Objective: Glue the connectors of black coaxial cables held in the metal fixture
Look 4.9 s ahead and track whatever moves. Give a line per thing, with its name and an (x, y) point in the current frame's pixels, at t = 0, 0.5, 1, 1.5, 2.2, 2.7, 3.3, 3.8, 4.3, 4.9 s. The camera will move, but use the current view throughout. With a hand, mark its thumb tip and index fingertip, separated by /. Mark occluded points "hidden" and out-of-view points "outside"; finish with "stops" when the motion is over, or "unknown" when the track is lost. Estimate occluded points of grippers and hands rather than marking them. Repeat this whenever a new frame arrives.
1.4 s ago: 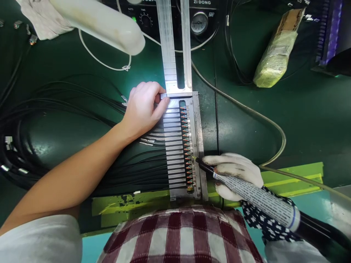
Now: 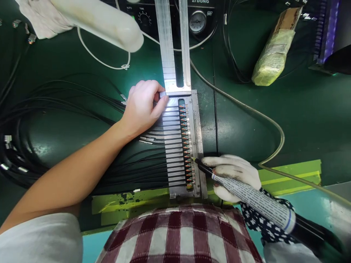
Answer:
glue dispensing syringe: (262, 203) (263, 204) (263, 203) (262, 201) (263, 211) (265, 215) (264, 211) (263, 224) stops
right hand: (213, 183)/(213, 176) (213, 184)/(213, 176) (213, 184)/(213, 176) (212, 181)/(213, 174) (213, 189)/(213, 181) (217, 193)/(215, 185) (213, 188)/(213, 181) (213, 196)/(213, 190) (216, 201)/(214, 192) (214, 197)/(214, 191)

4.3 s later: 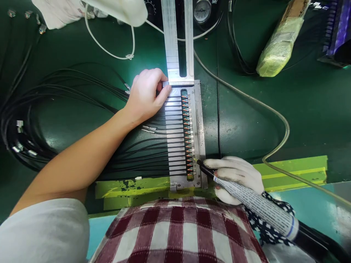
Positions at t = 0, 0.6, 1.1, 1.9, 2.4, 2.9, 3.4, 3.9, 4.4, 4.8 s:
glue dispensing syringe: (265, 209) (265, 207) (268, 210) (264, 215) (265, 218) (266, 218) (265, 216) (265, 215) (264, 215) (272, 223)
right hand: (216, 186)/(215, 178) (214, 183)/(214, 178) (218, 185)/(217, 177) (215, 188)/(214, 183) (215, 190)/(215, 184) (216, 191)/(216, 185) (216, 190)/(215, 184) (215, 189)/(215, 183) (215, 188)/(215, 183) (219, 194)/(218, 186)

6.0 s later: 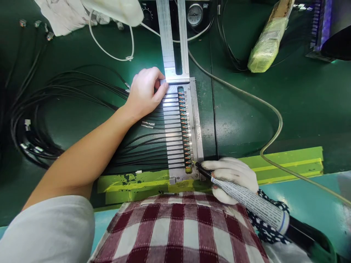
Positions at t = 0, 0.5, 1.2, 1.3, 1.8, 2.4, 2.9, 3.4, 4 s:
glue dispensing syringe: (259, 207) (258, 204) (270, 218) (266, 218) (260, 213) (261, 216) (259, 211) (268, 230) (261, 222)
right hand: (213, 186)/(212, 179) (212, 181)/(212, 176) (222, 193)/(219, 185) (219, 193)/(217, 186) (213, 188)/(213, 184) (214, 192)/(213, 185) (213, 186)/(213, 182) (220, 201)/(217, 192) (216, 198)/(213, 189)

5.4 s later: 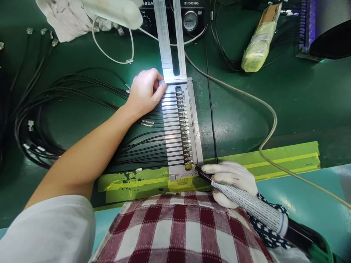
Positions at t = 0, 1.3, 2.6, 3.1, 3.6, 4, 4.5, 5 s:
glue dispensing syringe: (259, 210) outside (272, 118) (237, 65) (251, 0) outside stops
taped cardboard syringe sleeve: (262, 39) (293, 27) hidden (195, 130) (254, 43) (253, 38) stops
hinged metal fixture: (181, 128) (181, 128) (181, 128) (181, 128) (181, 128) (181, 128) (125, 140) (189, 130)
left hand: (163, 86)/(162, 86) (258, 69)/(265, 34) unknown
right hand: (213, 187)/(211, 182) outside (340, 129)/(254, 80) (216, 141)/(199, 109) (251, 28)/(264, 13) outside unknown

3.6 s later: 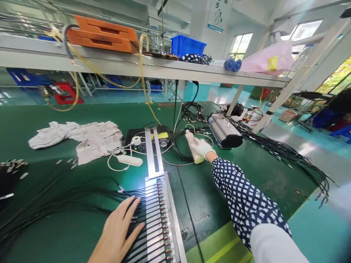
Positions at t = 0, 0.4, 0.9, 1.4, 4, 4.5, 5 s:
hinged metal fixture: (161, 223) (161, 223) (93, 241) (168, 217) (268, 158) (255, 151) (255, 151)
silver UV curing lamp: (225, 130) (225, 130) (225, 130) (225, 130) (225, 130) (225, 130) (232, 128)
bundle of black coaxial cables: (77, 212) (77, 212) (77, 212) (77, 212) (249, 182) (245, 181) (245, 181)
left hand: (138, 221)/(139, 200) (141, 219)/(141, 199) (144, 220)/(141, 199) (140, 219)/(139, 200) (233, 194)/(224, 200) (188, 179)/(179, 182) (188, 177)/(180, 182)
right hand: (191, 144)/(194, 138) (161, 137)/(160, 132) (144, 112)/(154, 114) outside (286, 162)/(285, 165) (251, 134)/(252, 134) (235, 117)/(236, 116)

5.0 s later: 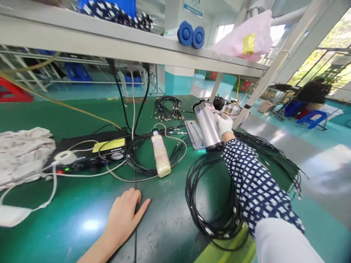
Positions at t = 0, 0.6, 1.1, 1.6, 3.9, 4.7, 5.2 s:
hinged metal fixture: (195, 134) (195, 134) (195, 134) (195, 134) (122, 253) outside (133, 241)
silver UV curing lamp: (209, 125) (242, 146) (244, 147) (251, 149) (237, 168) hidden hidden
bundle of black coaxial cables: (152, 152) (152, 152) (152, 152) (152, 152) outside outside outside
left hand: (148, 198)/(138, 207) (149, 200)/(136, 208) (149, 200)/(136, 208) (151, 192)/(144, 193) outside outside outside
right hand: (211, 112)/(213, 111) (243, 134)/(246, 132) (247, 133)/(249, 133) (222, 135)/(228, 129) outside (20, 226)/(69, 197) unknown

